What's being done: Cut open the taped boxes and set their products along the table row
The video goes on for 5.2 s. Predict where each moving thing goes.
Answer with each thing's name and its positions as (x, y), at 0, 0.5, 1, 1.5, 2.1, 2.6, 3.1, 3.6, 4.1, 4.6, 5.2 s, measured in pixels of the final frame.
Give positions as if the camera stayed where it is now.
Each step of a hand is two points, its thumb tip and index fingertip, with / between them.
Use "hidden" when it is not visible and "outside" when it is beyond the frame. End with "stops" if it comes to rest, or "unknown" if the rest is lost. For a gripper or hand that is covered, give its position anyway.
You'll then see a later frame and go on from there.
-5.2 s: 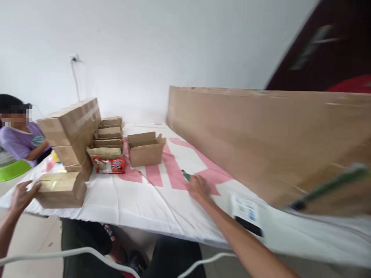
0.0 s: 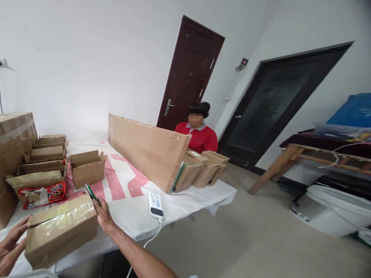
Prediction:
small taped cardboard box: (61, 230) (61, 230) (56, 235) (55, 242) (55, 241) (59, 239) (59, 238) (67, 234) (66, 235) (71, 232) (67, 230)
green utility knife: (92, 194) (91, 193) (78, 199) (38, 229) (32, 230) (64, 209) (79, 200) (98, 197) (114, 202) (116, 216) (116, 216)
right hand: (93, 199)/(94, 206) (93, 199)/(93, 206) (87, 200)/(86, 198) (60, 221)/(59, 223) (56, 219)/(57, 223) (80, 203)/(85, 203) (89, 197)/(94, 196) (107, 194)/(110, 197) (123, 203)/(118, 199) (95, 213)/(93, 201) (84, 240)/(87, 207)

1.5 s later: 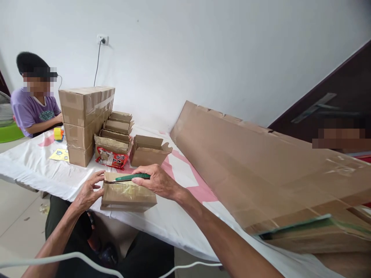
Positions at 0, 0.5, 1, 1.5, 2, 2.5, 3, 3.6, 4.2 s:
small taped cardboard box: (128, 192) (128, 192) (130, 192) (131, 191) (139, 193) (141, 194) (141, 193) (136, 190) (138, 190)
green utility knife: (131, 178) (128, 176) (150, 174) (167, 173) (184, 180) (179, 191) (201, 209) stops
left hand: (108, 189)/(110, 180) (107, 189)/(110, 180) (106, 186)/(109, 177) (108, 183)/(108, 175) (114, 183)/(114, 176) (115, 183)/(115, 176) (113, 199)/(114, 167) (117, 187)/(117, 165) (110, 169)/(111, 157)
right hand: (132, 179)/(130, 180) (127, 175)/(126, 179) (147, 174)/(150, 176) (156, 173)/(160, 175) (175, 180)/(175, 184) (179, 196)/(174, 189) (154, 189)/(152, 178) (138, 203)/(146, 180) (142, 190)/(140, 194)

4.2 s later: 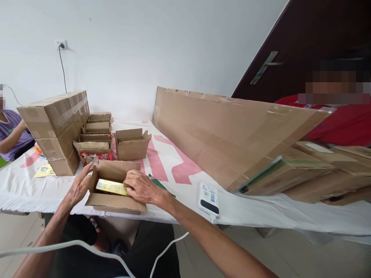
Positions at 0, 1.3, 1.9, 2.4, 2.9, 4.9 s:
small taped cardboard box: (115, 188) (118, 192) (120, 196) stops
yellow snack box: (111, 187) (112, 184) (113, 177) (104, 156) (107, 147) (105, 172)
left hand: (91, 175)/(92, 163) (104, 200)/(99, 181) (104, 183)/(104, 174) (98, 164)/(96, 161) (104, 158)/(100, 151) (91, 173)/(91, 163)
right hand: (127, 186)/(126, 190) (128, 187)/(125, 183) (118, 163)/(115, 154) (121, 160)/(118, 153) (117, 154)/(115, 146) (111, 176)/(105, 160)

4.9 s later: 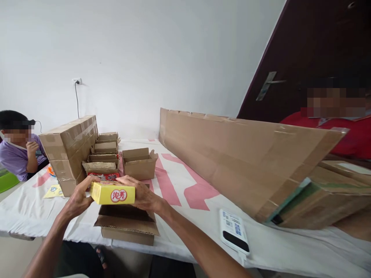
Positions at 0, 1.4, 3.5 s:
small taped cardboard box: (128, 220) (129, 212) (129, 216)
yellow snack box: (114, 193) (99, 189) (109, 189)
open empty cardboard box: (139, 164) (139, 164) (147, 168)
left hand: (99, 193)/(99, 183) (91, 193)/(93, 187) (106, 190)/(108, 184)
right hand: (119, 198)/(114, 180) (134, 199)/(128, 193) (155, 181)/(157, 174)

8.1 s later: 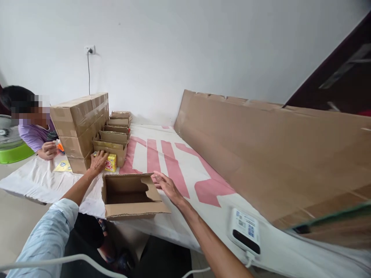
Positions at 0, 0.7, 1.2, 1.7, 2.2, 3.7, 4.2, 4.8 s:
small taped cardboard box: (132, 196) (131, 201) (142, 193) (145, 194) (144, 200) (137, 207) stops
small blue and white sticker: hidden hidden (129, 185) (130, 183) (134, 195) (125, 202) (123, 200) (124, 204)
left hand: (104, 162)/(110, 155) (105, 195)/(108, 194) (119, 206)/(119, 192) (130, 210)/(123, 185) (137, 221)/(124, 194) (123, 209)/(125, 210) (120, 207)/(123, 211) (117, 208)/(119, 213)
right hand: (154, 175)/(151, 174) (151, 216)/(141, 199) (173, 213)/(166, 203) (171, 210)/(163, 204) (163, 209)/(151, 203) (159, 212)/(145, 210) (158, 211)/(145, 209) (164, 208)/(147, 204)

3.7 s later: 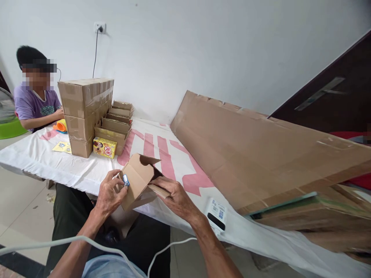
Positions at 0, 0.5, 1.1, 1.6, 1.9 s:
small taped cardboard box: (141, 182) (140, 181) (140, 182) (147, 170) (147, 172)
left hand: (123, 186)/(125, 187) (121, 184)/(124, 187) (118, 185)/(120, 189) stops
right hand: (156, 190)/(144, 187) (156, 189)/(144, 187) (160, 187)/(146, 183) (152, 178)/(143, 175) (147, 185)/(140, 172)

